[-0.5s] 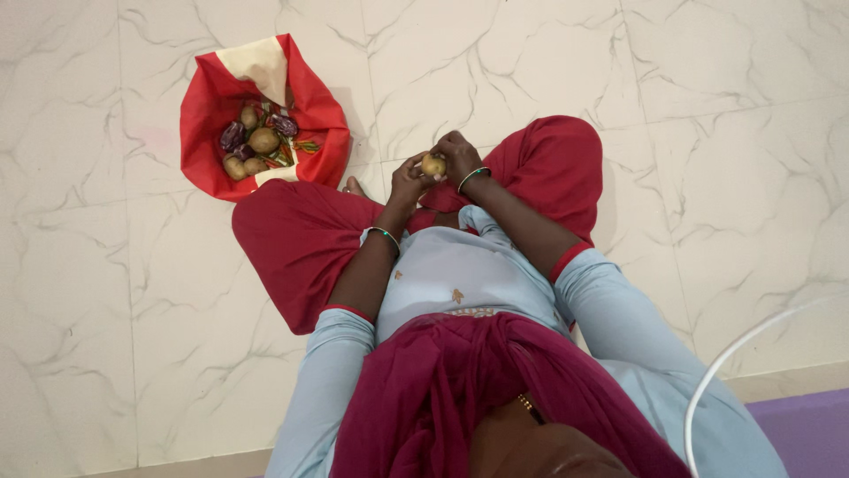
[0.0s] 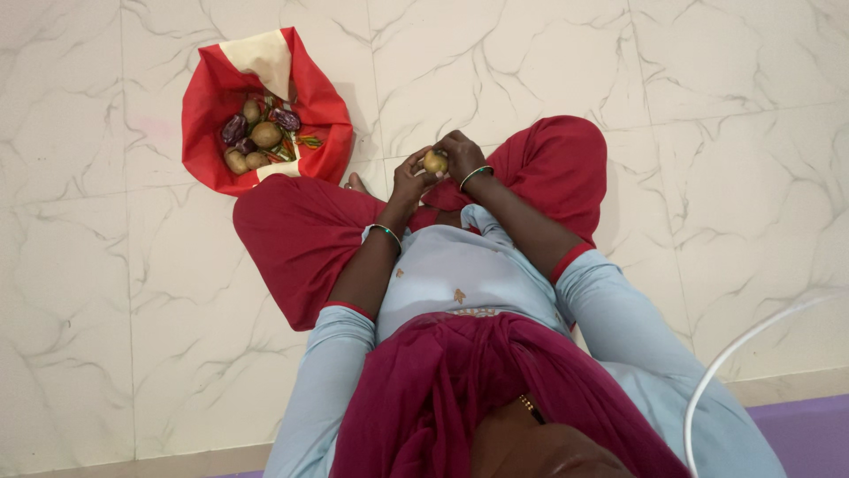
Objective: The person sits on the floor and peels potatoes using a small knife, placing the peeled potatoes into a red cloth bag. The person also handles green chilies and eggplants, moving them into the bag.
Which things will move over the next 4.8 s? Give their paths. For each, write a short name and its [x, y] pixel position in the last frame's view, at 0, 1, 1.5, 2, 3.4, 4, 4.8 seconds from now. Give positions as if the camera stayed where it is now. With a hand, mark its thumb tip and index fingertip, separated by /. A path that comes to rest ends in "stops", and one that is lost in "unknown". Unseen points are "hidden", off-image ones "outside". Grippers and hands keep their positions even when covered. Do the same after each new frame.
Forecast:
small yellow-brown potato: [435, 161] [434, 158] [430, 158] [431, 154] [428, 151] [415, 148] [429, 156]
left hand: [438, 174]/[429, 149] [437, 170]/[429, 149] [436, 168]/[427, 147] [435, 166]/[425, 144] [430, 158]/[423, 146] [425, 158]/[413, 143] [432, 165]/[422, 150]

